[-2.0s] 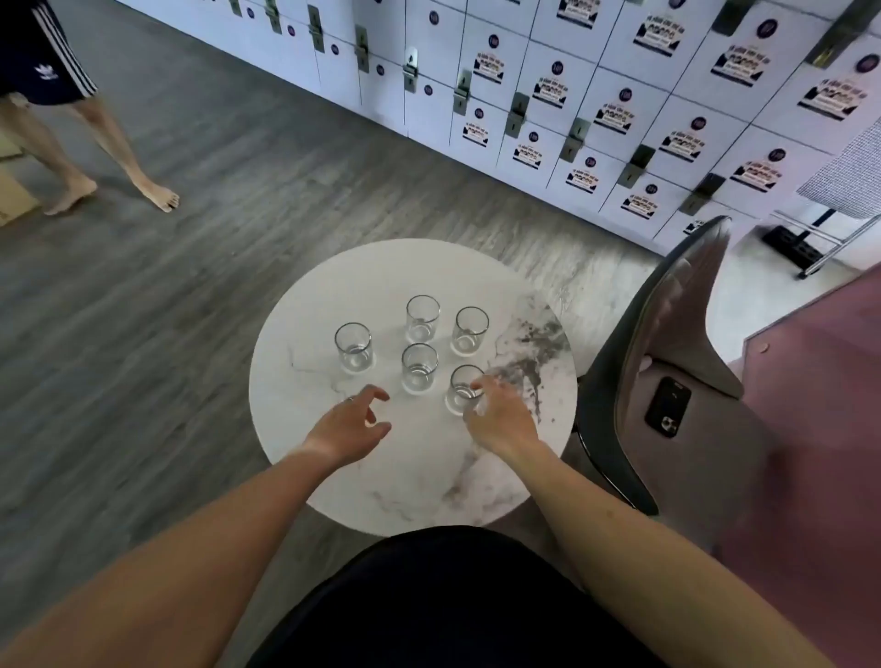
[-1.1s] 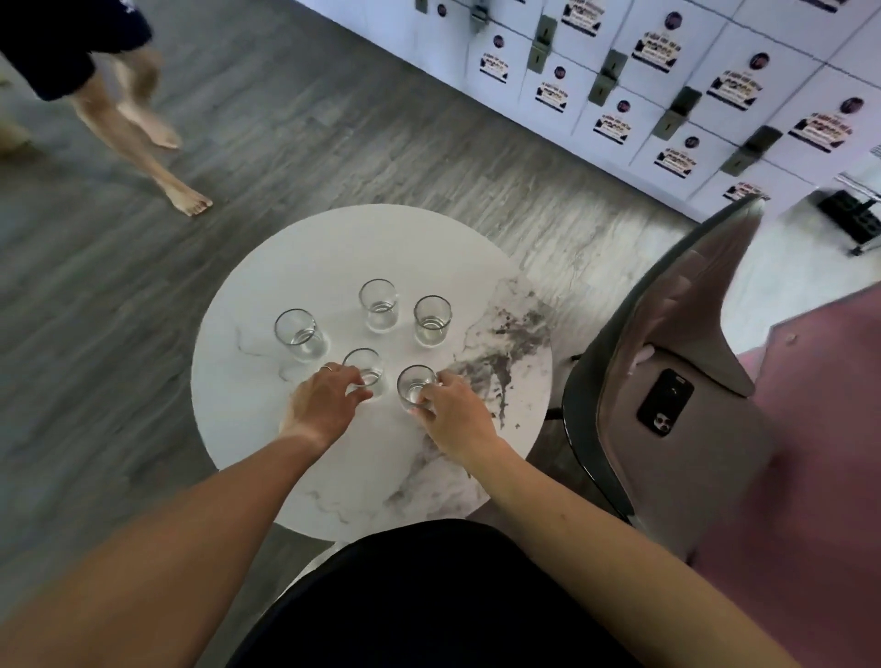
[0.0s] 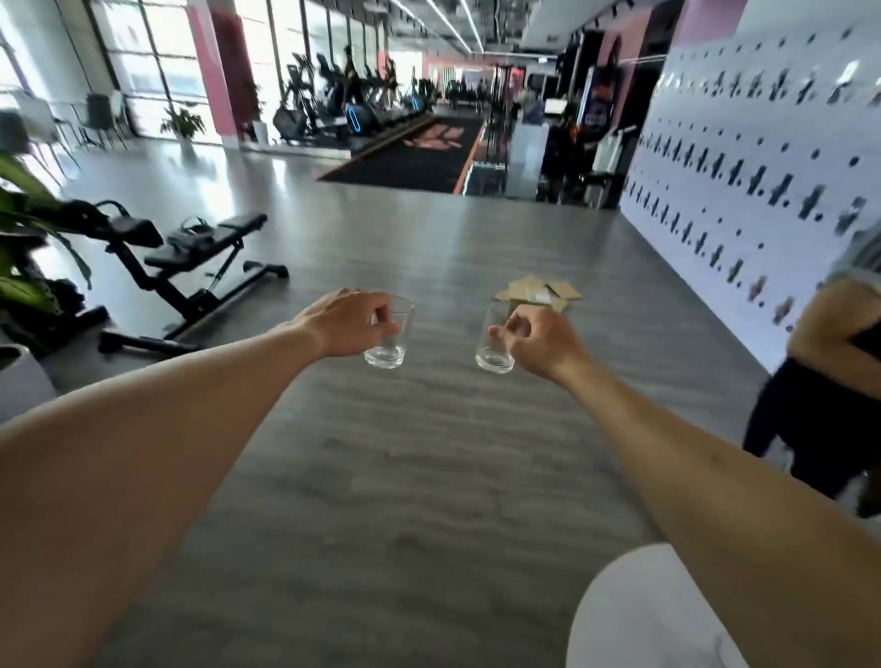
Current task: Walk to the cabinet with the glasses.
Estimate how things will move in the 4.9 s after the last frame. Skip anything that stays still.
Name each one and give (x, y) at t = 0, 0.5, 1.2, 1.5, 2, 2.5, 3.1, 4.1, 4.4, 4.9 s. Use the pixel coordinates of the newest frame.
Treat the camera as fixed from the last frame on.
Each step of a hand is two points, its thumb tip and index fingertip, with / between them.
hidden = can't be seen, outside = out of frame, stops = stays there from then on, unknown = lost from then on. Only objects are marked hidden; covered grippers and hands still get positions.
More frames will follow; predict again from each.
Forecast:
clear drinking glass: (388, 332) (312, 260) (113, 203) outside outside outside outside outside outside hidden
clear drinking glass: (497, 339) (397, 260) (200, 197) (85, 169) outside outside outside outside outside hidden
left hand: (398, 325)/(384, 328) (319, 249)/(307, 252) (121, 199)/(107, 202) outside outside outside outside outside outside unknown
right hand: (491, 329)/(507, 339) (387, 250)/(397, 256) (190, 194)/(204, 198) (75, 169)/(94, 171) outside outside outside outside outside unknown

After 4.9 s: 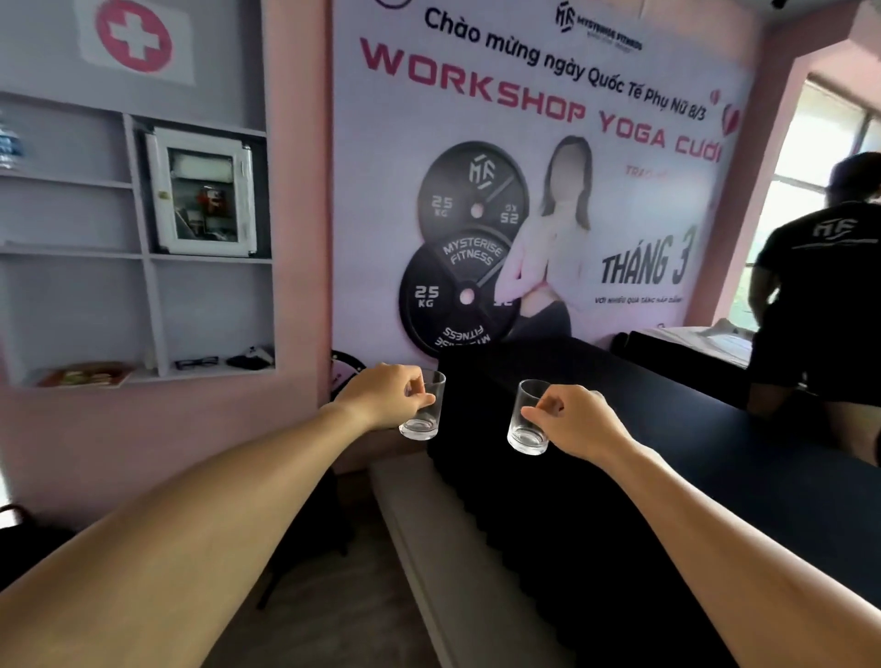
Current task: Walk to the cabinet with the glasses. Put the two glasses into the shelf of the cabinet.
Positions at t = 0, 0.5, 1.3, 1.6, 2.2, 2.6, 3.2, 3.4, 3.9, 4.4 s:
clear drinking glass: (423, 405) (378, 352) (251, 301) (186, 290) (86, 262) (48, 234) (18, 225) (9, 223) stops
clear drinking glass: (530, 417) (443, 354) (302, 306) (239, 289) (133, 271) (90, 237) (59, 227) (48, 227) (28, 229) (21, 228)
left hand: (435, 399)/(421, 403) (386, 346)/(377, 348) (255, 300)/(246, 304) (188, 287)/(178, 290) (86, 261)/(77, 263) (43, 234)/(37, 237) (16, 224)/(9, 227) (8, 223)/(1, 225) (10, 224)/outside (11, 225)/outside
right hand: (526, 412)/(535, 421) (438, 350)/(445, 356) (296, 303)/(302, 307) (230, 286)/(239, 288) (126, 265)/(133, 269) (86, 233)/(92, 237) (53, 227)/(65, 230) (43, 226)/(55, 229) (23, 226)/(29, 225) (16, 224)/(28, 219)

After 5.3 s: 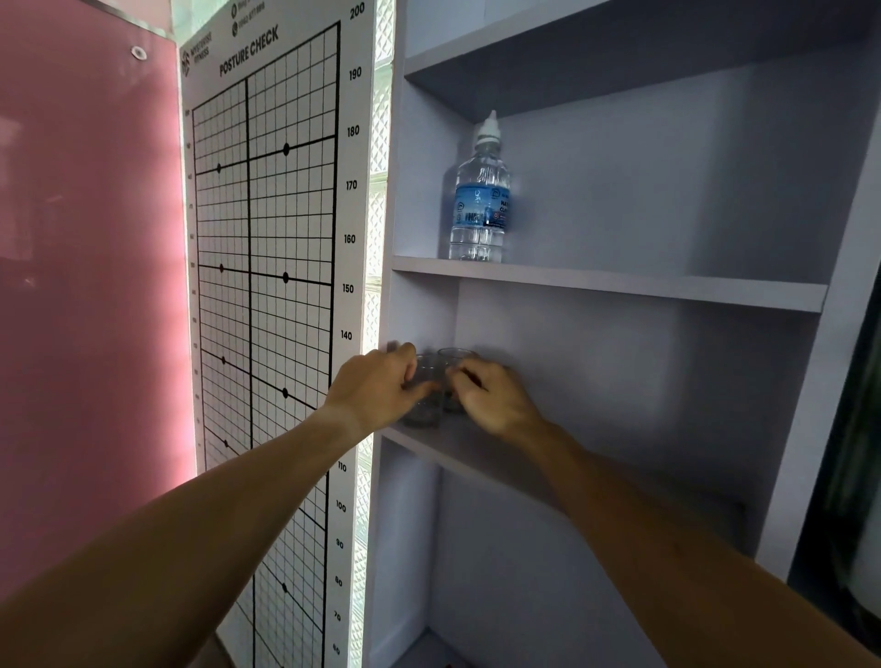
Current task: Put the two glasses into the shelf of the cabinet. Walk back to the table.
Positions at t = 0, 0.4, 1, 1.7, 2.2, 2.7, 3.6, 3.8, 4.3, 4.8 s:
left hand: (435, 383)/(406, 378) (427, 391)/(414, 379) (323, 424)/(304, 429) outside unknown
right hand: (452, 371)/(454, 391) (449, 381)/(448, 398) (334, 437)/(336, 438) outside outside outside outside outside outside outside

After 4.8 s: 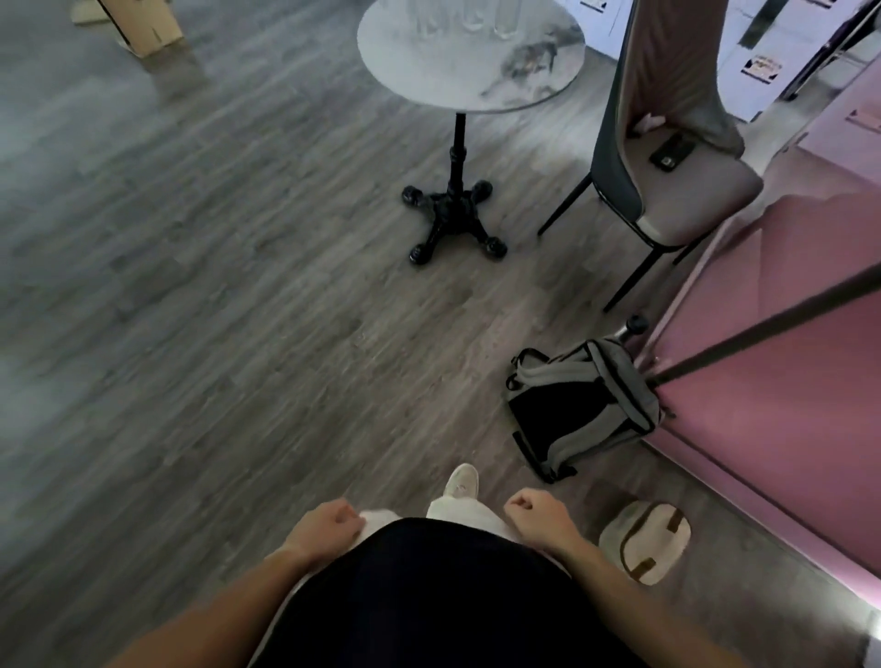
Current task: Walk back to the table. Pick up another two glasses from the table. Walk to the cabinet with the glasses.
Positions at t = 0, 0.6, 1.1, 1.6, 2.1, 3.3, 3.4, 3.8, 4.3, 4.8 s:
clear drinking glass: (428, 16) (428, 16) (428, 16) (428, 16) (428, 16) outside outside outside outside outside
clear drinking glass: (474, 12) (474, 12) (474, 12) (474, 12) (474, 12) outside outside outside outside outside
left hand: (360, 521)/(356, 530) (384, 310)/(385, 314) (375, 226)/(371, 233) (396, 51)/(394, 51) (433, 9)/(429, 6) outside outside outside outside outside
right hand: (510, 508)/(505, 518) (510, 359)/(512, 367) (472, 212)/(468, 218) (479, 51)/(482, 56) (473, 6)/outside outside outside outside outside outside

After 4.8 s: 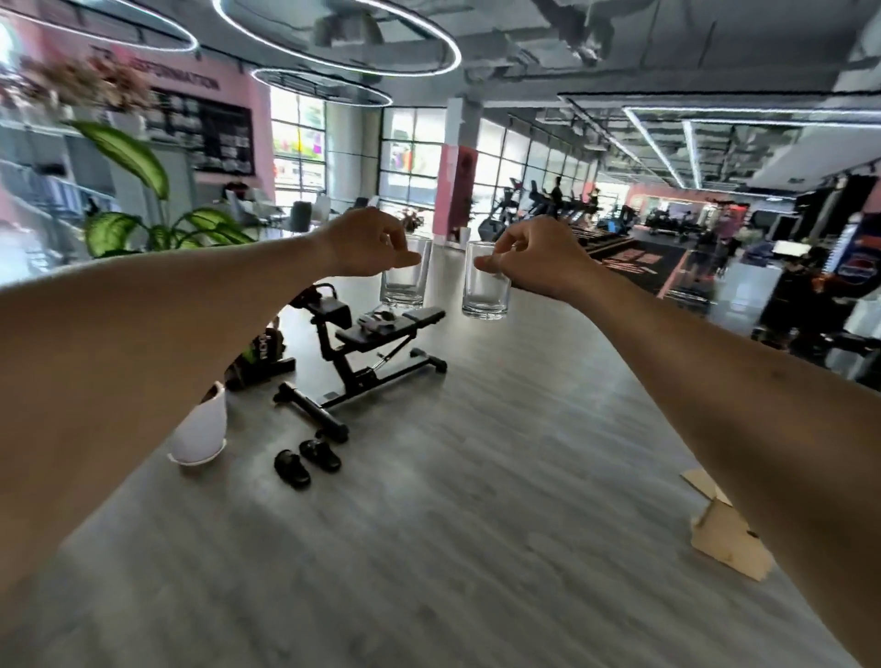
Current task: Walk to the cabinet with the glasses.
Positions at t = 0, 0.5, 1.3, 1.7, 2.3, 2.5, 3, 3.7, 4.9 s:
clear drinking glass: (405, 271) (297, 231) (221, 208) (145, 197) (11, 167) outside outside outside outside
clear drinking glass: (486, 281) (347, 234) (256, 208) (190, 200) (65, 171) (40, 171) outside outside outside
left hand: (421, 260)/(405, 262) (305, 220)/(293, 221) (226, 202)/(214, 204) (149, 191)/(136, 192) (16, 163)/(1, 162) outside outside outside outside
right hand: (473, 262)/(494, 267) (333, 217)/(348, 223) (243, 200)/(253, 202) (177, 192)/(186, 194) (50, 163)/(61, 166) (26, 162)/(36, 164) outside outside outside

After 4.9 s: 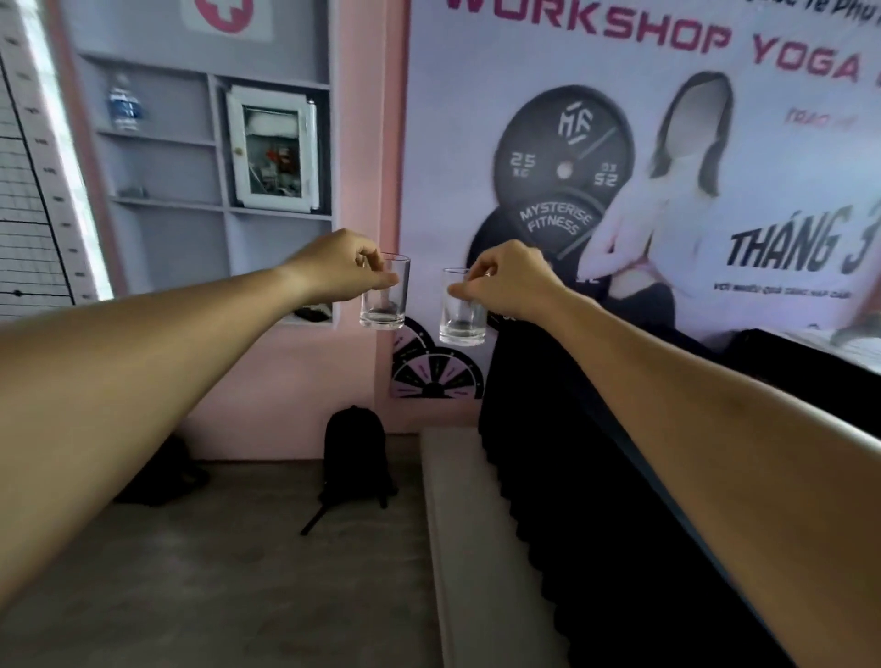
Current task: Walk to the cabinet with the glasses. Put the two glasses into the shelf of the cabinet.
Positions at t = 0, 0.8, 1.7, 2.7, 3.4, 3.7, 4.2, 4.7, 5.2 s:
clear drinking glass: (384, 292) (302, 230) (168, 207) (117, 188) (144, 184) (143, 185) (136, 182) stops
clear drinking glass: (464, 307) (350, 234) (211, 210) (154, 188) (176, 184) (166, 185) (156, 183) stops
left hand: (397, 275)/(380, 279) (312, 220)/(300, 224) (174, 202)/(167, 205) (121, 183)/(115, 186) (148, 181)/(143, 182) (147, 182)/(138, 182) (144, 180)/(130, 178) (141, 180)/(128, 179) (141, 180)/(129, 171)
right hand: (445, 284)/(461, 288) (341, 222)/(351, 225) (203, 202)/(212, 205) (147, 181)/(155, 184) (171, 178)/(176, 181) (161, 178)/(167, 181) (150, 178)/(156, 179) stops

